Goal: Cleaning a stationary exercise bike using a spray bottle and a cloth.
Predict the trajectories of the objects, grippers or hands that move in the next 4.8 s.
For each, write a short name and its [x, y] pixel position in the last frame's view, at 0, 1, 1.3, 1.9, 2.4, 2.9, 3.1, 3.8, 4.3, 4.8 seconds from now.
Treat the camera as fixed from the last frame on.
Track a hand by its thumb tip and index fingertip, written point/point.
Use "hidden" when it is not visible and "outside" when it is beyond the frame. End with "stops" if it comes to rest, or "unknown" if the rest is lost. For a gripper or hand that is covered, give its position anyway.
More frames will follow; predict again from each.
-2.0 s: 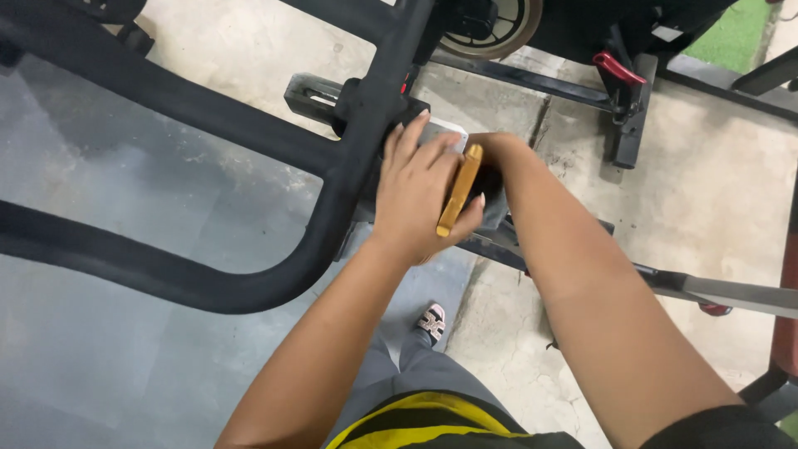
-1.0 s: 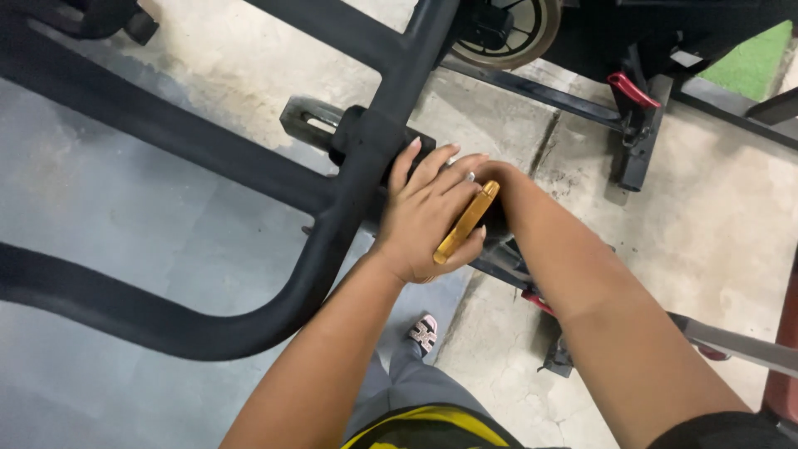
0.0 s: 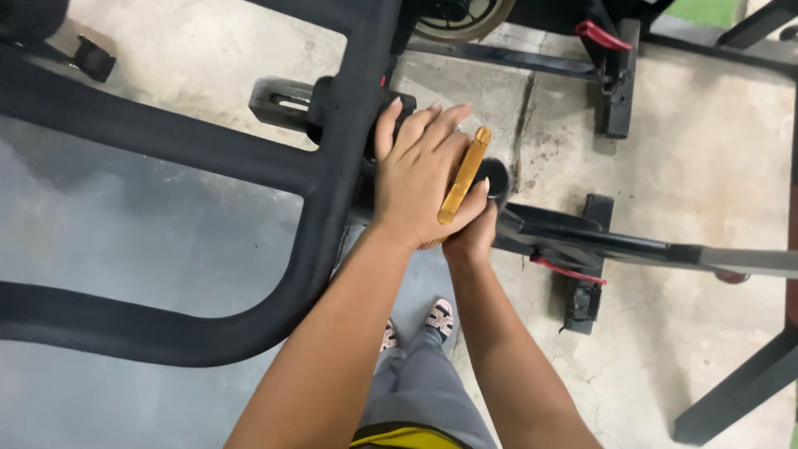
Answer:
gold spray bottle: [461, 182] [457, 192] [435, 207] [396, 268] [390, 262] [395, 262] [398, 269] [397, 277] [395, 279] [380, 294]
dark grey cloth: [497, 223] [519, 196] [506, 184] [499, 138] [452, 203] [431, 215] [494, 229] [448, 235] [458, 225] [414, 242]
left hand: [484, 187]/[467, 149] [478, 192]/[462, 156] [460, 205]/[449, 170] [423, 260]/[409, 234] [419, 253]/[405, 228] [425, 250]/[410, 228] [426, 251]/[409, 231] [420, 257]/[403, 237] [414, 259]/[402, 240] [400, 272]/[384, 257]
right hand: [488, 192]/[464, 171] [520, 198]/[492, 177] [529, 160]/[522, 153] [469, 162]/[482, 135] [436, 230]/[437, 206] [413, 238]/[406, 237] [474, 244]/[465, 237] [449, 262]/[448, 266] [441, 252]/[441, 228] [390, 261]/[377, 244]

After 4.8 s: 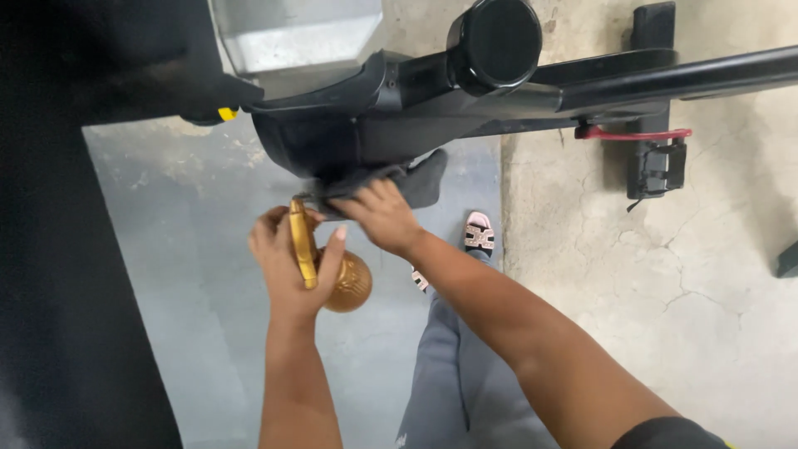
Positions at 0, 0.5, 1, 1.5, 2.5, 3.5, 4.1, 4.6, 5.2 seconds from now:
gold spray bottle: [324, 264] [360, 249] [386, 242] [382, 245] [391, 245] [376, 290] [395, 297] [399, 272] [410, 264]
dark grey cloth: [380, 185] [428, 195] [416, 175] [442, 171] [412, 191] [379, 236] [365, 234] [330, 234] [325, 226]
left hand: [344, 232]/[320, 219] [391, 242]/[363, 217] [403, 228]/[385, 209] [395, 230]/[381, 212] [407, 236]/[394, 214] [395, 272]/[382, 255] [405, 292]/[382, 247] [373, 278]/[334, 238] [303, 225]/[304, 215]
right hand: [357, 214]/[335, 197] [442, 170]/[432, 169] [437, 146]/[437, 138] [401, 174]/[414, 154] [419, 180]/[412, 167] [409, 301]/[400, 239] [375, 317]/[400, 244] [398, 301]/[380, 239] [398, 269]/[389, 218]

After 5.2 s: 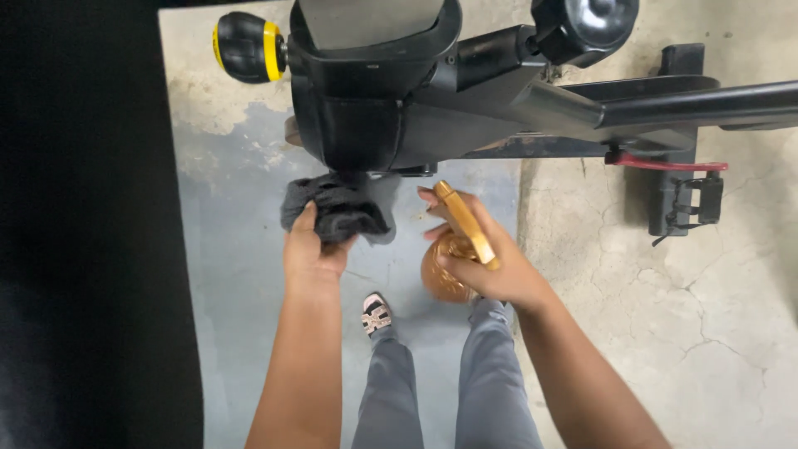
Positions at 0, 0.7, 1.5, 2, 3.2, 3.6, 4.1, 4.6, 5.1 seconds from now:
gold spray bottle: [458, 249] [405, 221] [409, 213] [427, 220] [418, 238] [422, 234] [433, 234] [465, 231] [505, 299]
dark grey cloth: [339, 207] [367, 172] [356, 150] [330, 152] [339, 146] [341, 162] [308, 172] [336, 173] [353, 185]
left hand: [314, 203]/[315, 192] [307, 166]/[346, 137] [299, 140]/[322, 105] [298, 132]/[311, 100] [291, 122]/[307, 103] [287, 136]/[302, 116] [284, 164]/[303, 136] [301, 151]/[320, 126] [330, 174]/[326, 153]
right hand: [442, 255]/[436, 191] [396, 236]/[395, 188] [396, 230]/[397, 180] [413, 233]/[411, 193] [411, 250]/[419, 209] [416, 246]/[422, 204] [426, 248]/[434, 205] [451, 240]/[463, 196] [486, 301]/[503, 252]

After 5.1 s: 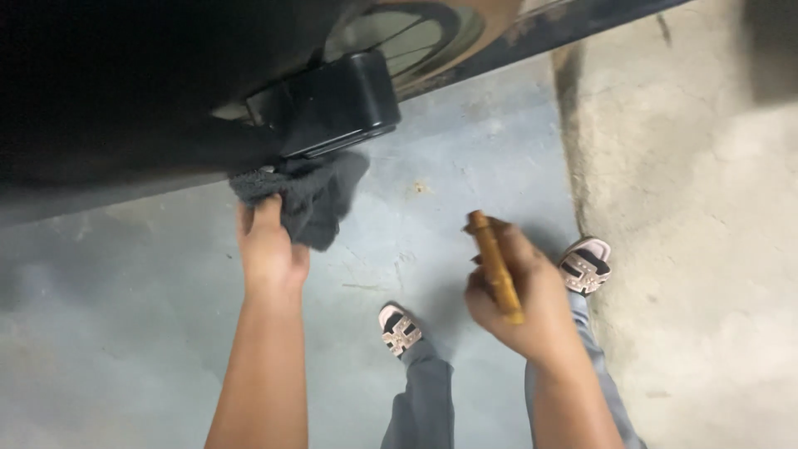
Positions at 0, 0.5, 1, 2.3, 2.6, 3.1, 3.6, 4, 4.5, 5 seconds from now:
gold spray bottle: [497, 274] [491, 283] [499, 300] [567, 295] [570, 291] [566, 280] [562, 256] [545, 221] [540, 218] [646, 192]
dark grey cloth: [307, 195] [349, 171] [388, 157] [434, 135] [463, 111] [415, 161] [386, 175] [408, 167] [399, 171] [411, 173]
left hand: [273, 190]/[268, 170] [391, 188]/[368, 156] [434, 180]/[443, 161] [433, 187]/[448, 161] [471, 158]/[481, 121] [447, 189]/[448, 159] [414, 188]/[410, 163] [435, 172]/[428, 167] [426, 179]/[400, 156] [442, 179]/[423, 153]
right hand: [476, 282]/[480, 218] [480, 301]/[485, 236] [490, 322]/[490, 256] [549, 304]/[554, 249] [552, 300]/[559, 243] [551, 294]/[553, 240] [544, 261]/[549, 213] [528, 217]/[534, 176] [524, 206]/[528, 180] [630, 176]/[643, 152]

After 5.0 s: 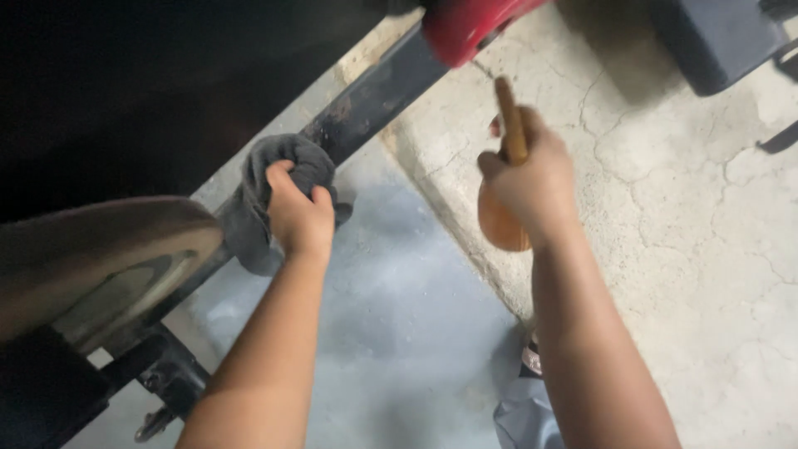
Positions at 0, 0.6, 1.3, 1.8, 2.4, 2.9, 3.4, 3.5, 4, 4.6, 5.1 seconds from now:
gold spray bottle: [507, 175] [528, 189] [499, 197] [483, 202] [505, 211] [517, 212] [564, 272] [571, 279] [596, 306] [517, 386] [362, 316]
dark grey cloth: [279, 187] [447, 69] [293, 158] [264, 213] [455, 93] [338, 129] [341, 198] [368, 199] [482, 122] [442, 234] [354, 164]
left hand: [318, 187]/[289, 163] [435, 45]/[414, 16] [289, 208]/[276, 165] [300, 228]/[238, 204] [434, 52]/[417, 44] [335, 199]/[322, 143] [343, 233]/[350, 210] [362, 211]/[363, 185] [420, 142]/[443, 108] [409, 306]/[416, 206] outside/[393, 169]
right hand: [486, 160]/[497, 130] [503, 181]/[517, 137] [478, 203]/[474, 150] [465, 212]/[460, 157] [487, 218]/[479, 161] [499, 222]/[493, 163] [538, 279]/[548, 217] [548, 290]/[557, 228] [573, 305]/[585, 247] [485, 390]/[541, 233] [347, 354]/[426, 141]

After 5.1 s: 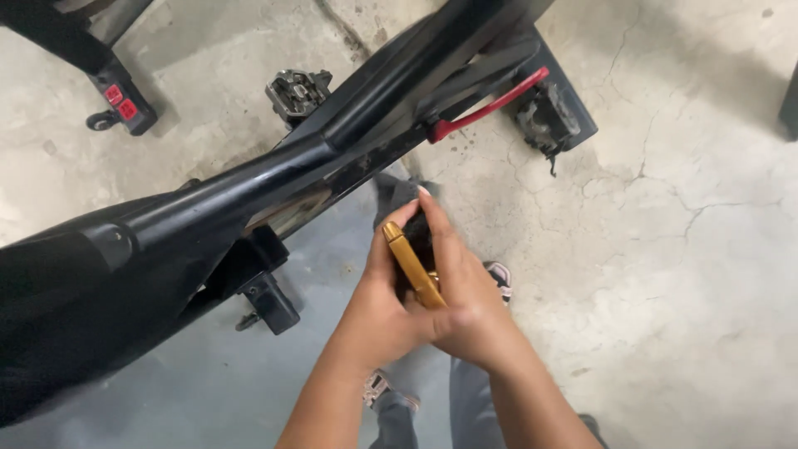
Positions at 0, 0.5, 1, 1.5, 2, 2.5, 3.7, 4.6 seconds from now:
gold spray bottle: [415, 269] [439, 271] [446, 282] [403, 304] [281, 305] [245, 224] [269, 206] [278, 204]
dark grey cloth: [401, 206] [412, 196] [405, 197] [365, 201] [313, 121] [411, 70] outside [593, 12]
left hand: [467, 314]/[414, 205] [489, 344]/[416, 213] [478, 317]/[434, 241] [433, 337]/[393, 249] [306, 308]/[228, 218] [299, 204]/[200, 157] [297, 187]/[244, 147] [303, 182]/[254, 148]
right hand: [409, 294]/[430, 192] [424, 297]/[431, 195] [432, 327]/[428, 201] [424, 224]/[420, 188] [308, 145]/[287, 82] [371, 115]/[353, 87] [433, 57]/outside [567, 14]/[625, 3]

